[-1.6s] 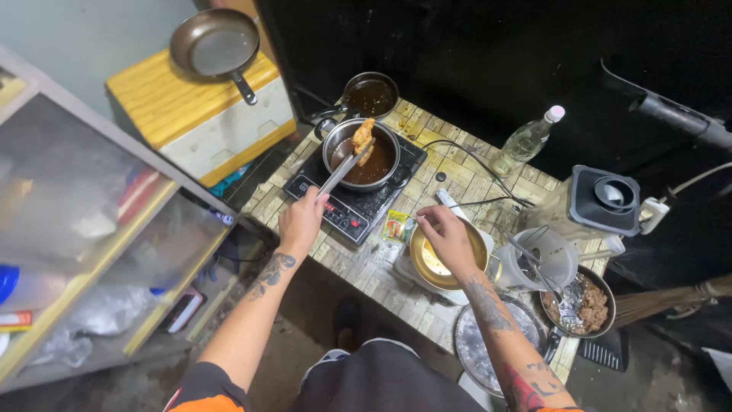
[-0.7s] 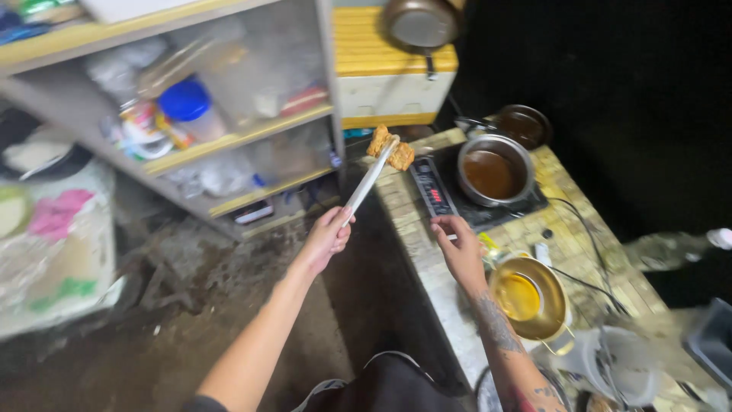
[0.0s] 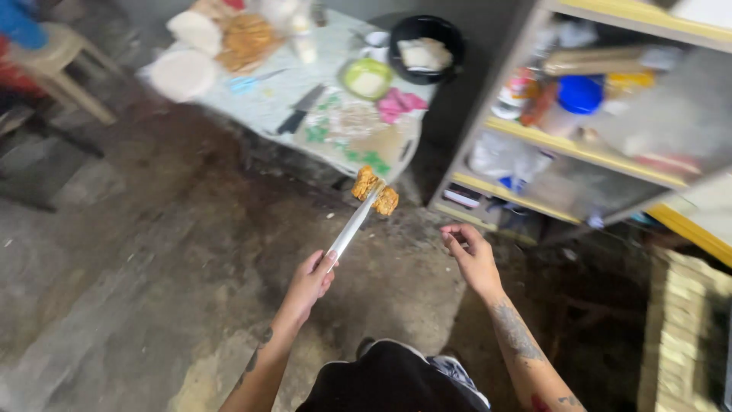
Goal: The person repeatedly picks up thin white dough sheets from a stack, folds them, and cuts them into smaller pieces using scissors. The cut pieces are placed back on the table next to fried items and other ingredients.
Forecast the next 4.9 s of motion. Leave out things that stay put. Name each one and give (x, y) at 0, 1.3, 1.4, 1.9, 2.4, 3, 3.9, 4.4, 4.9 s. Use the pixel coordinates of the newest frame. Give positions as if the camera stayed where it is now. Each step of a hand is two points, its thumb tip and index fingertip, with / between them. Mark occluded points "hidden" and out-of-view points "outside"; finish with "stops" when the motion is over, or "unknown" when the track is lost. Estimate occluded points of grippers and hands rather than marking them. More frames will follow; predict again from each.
metal tongs: (355, 223) (178, 20) (175, 11) (199, 27) (189, 22) (278, 79) (308, 104) stops
golden fried food piece: (375, 191) (197, 8) outside (214, 30) (223, 33) stops
thin white dough sheet: (183, 74) (183, 74) (183, 74) (183, 74) (183, 74) (183, 74) (183, 74) (183, 74) (184, 89)
left hand: (333, 254)/(336, 266) (175, 49)/(183, 62) (172, 39)/(178, 51) (198, 44)/(200, 54) (184, 39)/(188, 49) (258, 104)/(256, 104) (267, 94)/(269, 98) (158, 67)/(159, 66) (172, 79)/(174, 74)
right hand: (446, 236)/(444, 231) (251, 50)/(251, 52) (246, 46)/(247, 48) (211, 23)/(214, 24) (223, 28)/(226, 29) (308, 46)/(311, 48) (281, 56)/(284, 57) (202, 72)/(206, 65) (174, 106)/(182, 94)

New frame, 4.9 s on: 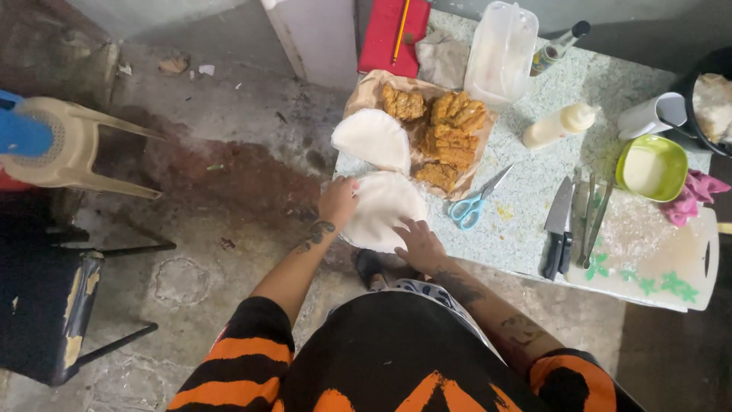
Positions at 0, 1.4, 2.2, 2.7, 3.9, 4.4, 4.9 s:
blue-handled scissors: (477, 201) (477, 201) (477, 201) (477, 201) (569, 237) (591, 225) (602, 220)
thin white dough sheet: (382, 211) (435, 178) (493, 200) (602, 188) (673, 154) (686, 155) (676, 164)
left hand: (356, 196)/(355, 188) (415, 193)/(417, 183) (468, 192)/(485, 166) (480, 197)/(479, 188) (557, 280)/(563, 277) (582, 267)/(570, 271) (588, 264)/(592, 267)
right hand: (397, 251)/(394, 226) (461, 154)/(411, 144) (535, 158)/(476, 158) (600, 184)/(572, 182) (675, 142)/(626, 125) (684, 143)/(631, 125) (675, 148)/(612, 134)

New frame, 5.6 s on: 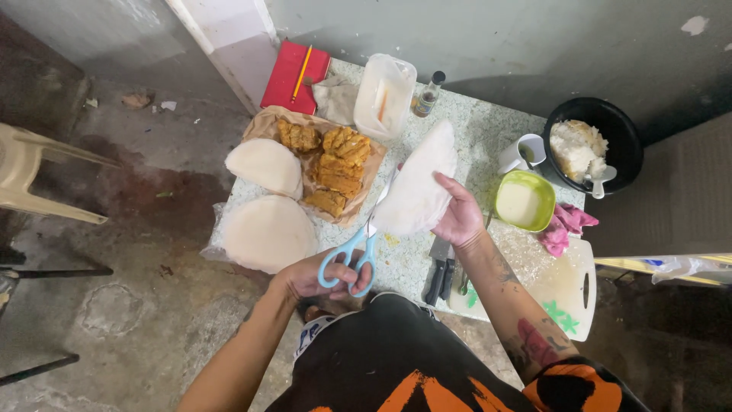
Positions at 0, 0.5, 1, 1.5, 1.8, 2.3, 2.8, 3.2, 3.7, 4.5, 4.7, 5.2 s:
blue-handled scissors: (363, 237) (365, 224) (371, 217) (357, 207) (355, 230) (362, 230) (336, 233) stops
thin white dough sheet: (419, 184) (404, 198) (404, 204) (415, 207) (434, 210) (418, 211) (317, 220) (270, 176) (257, 164) stops
thin white dough sheet: (269, 233) (269, 233) (269, 233) (269, 233) (269, 233) (269, 233) (269, 233) (269, 233) (269, 233) (269, 233) (274, 234) (278, 217)
left hand: (353, 278)/(360, 283) (358, 264)/(376, 270) (354, 258)/(375, 265) (357, 230)/(368, 230) (341, 248)/(339, 245) (345, 255)/(352, 248) (297, 210)/(300, 188) (241, 169)/(235, 163) (224, 163)/(221, 148) (248, 221)/(244, 214) (253, 221)/(251, 214) (245, 203)/(248, 199)
right hand: (441, 174)/(411, 167) (428, 188)/(402, 186) (420, 202)/(397, 201) (432, 201)/(411, 197) (449, 203)/(430, 197) (430, 200)/(411, 197) (317, 210)/(314, 217) (278, 188)/(284, 185) (267, 186)/(265, 174) (260, 226)/(261, 195) (269, 226)/(273, 209) (285, 212)/(291, 210)

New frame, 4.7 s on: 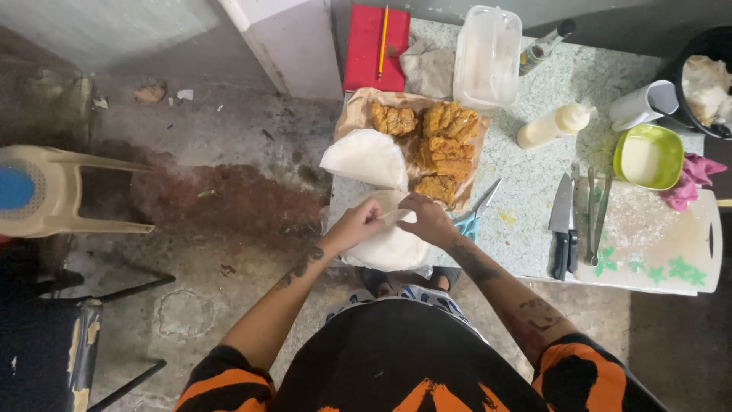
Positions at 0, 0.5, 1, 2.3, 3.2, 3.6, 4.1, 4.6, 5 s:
thin white dough sheet: (390, 232) (396, 214) (387, 228) (363, 210) (383, 231) (387, 234) (332, 218) (476, 194) (574, 197)
left hand: (382, 224)/(376, 216) (373, 206)/(372, 201) (358, 214)/(360, 200) (344, 193)/(361, 191) (401, 211)/(405, 193) (392, 228)/(396, 208) (328, 195)/(345, 177) (541, 260)/(559, 235) (615, 268)/(623, 263)
right hand: (399, 226)/(399, 208) (426, 211)/(421, 207) (433, 224)/(430, 213) (412, 246)/(409, 233) (414, 213)/(409, 213) (405, 225)/(398, 208) (416, 234)/(424, 219) (540, 251)/(551, 220) (652, 207)/(639, 175)

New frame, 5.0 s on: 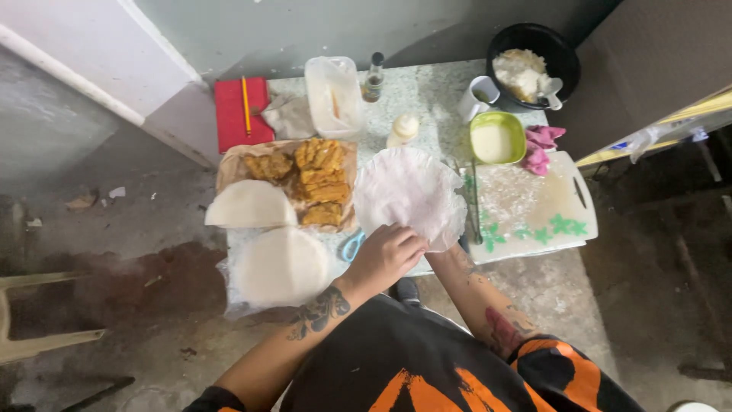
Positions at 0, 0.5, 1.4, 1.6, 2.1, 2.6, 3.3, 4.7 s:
blue-handled scissors: (356, 243) (356, 243) (356, 243) (356, 243) (373, 228) (420, 227) (439, 208) (445, 191)
thin white dough sheet: (408, 198) (449, 193) (437, 185) (445, 184) (469, 176) (489, 143) (475, 144) (462, 156)
left hand: (423, 253)/(424, 247) (429, 190)/(416, 182) (434, 205)/(432, 197) (362, 221)/(360, 219) (365, 243)/(359, 240) (412, 271)/(428, 265) (433, 253)/(449, 252) (445, 235)/(459, 236)
right hand: (463, 190)/(439, 167) (490, 168)/(441, 168) (444, 180)/(425, 183) (462, 173)/(442, 174) (489, 164)/(462, 161) (510, 135)/(486, 126) (494, 133)/(467, 121) (481, 146)/(453, 148)

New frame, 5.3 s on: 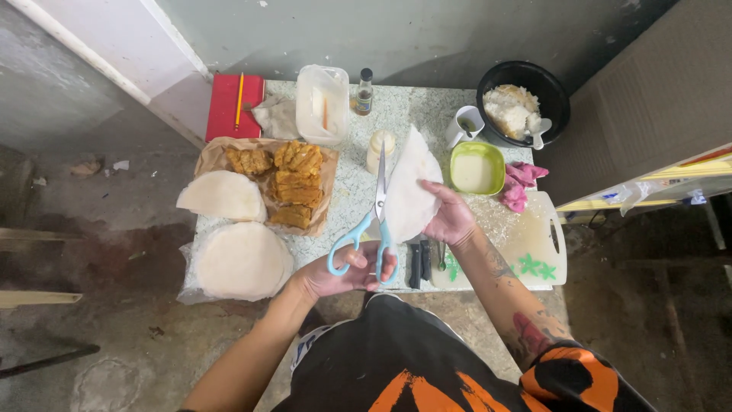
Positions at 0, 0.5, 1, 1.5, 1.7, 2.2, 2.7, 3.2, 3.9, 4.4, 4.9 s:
blue-handled scissors: (376, 215) (375, 215) (357, 204) (325, 235) (328, 233) (292, 242) (292, 242) (292, 242) (292, 242) (292, 242) hidden
thin white dough sheet: (412, 189) (408, 196) (400, 208) (410, 232) (401, 234) (324, 247) (222, 209) (215, 203) (211, 197) stops
thin white dough sheet: (241, 261) (241, 261) (241, 261) (241, 261) (241, 261) (241, 261) (241, 261) (241, 261) (239, 266) (242, 234) (289, 210)
left hand: (366, 263)/(387, 263) (371, 258)/(379, 264) (354, 228)/(365, 237) (316, 254)/(314, 252) (313, 250)/(314, 245) (302, 230)/(302, 220) (200, 209)/(197, 207) (185, 219)/(179, 209) (228, 257)/(224, 252) (188, 223)/(222, 214) (271, 188)/(268, 186)
right hand: (428, 182)/(403, 181) (420, 192)/(399, 191) (412, 202)/(392, 203) (422, 219)/(402, 218) (412, 221)/(392, 223) (323, 234)/(319, 239) (248, 228)/(252, 223) (248, 224)/(252, 208) (245, 266)/(245, 254) (280, 220)/(268, 222) (324, 184)/(276, 191)

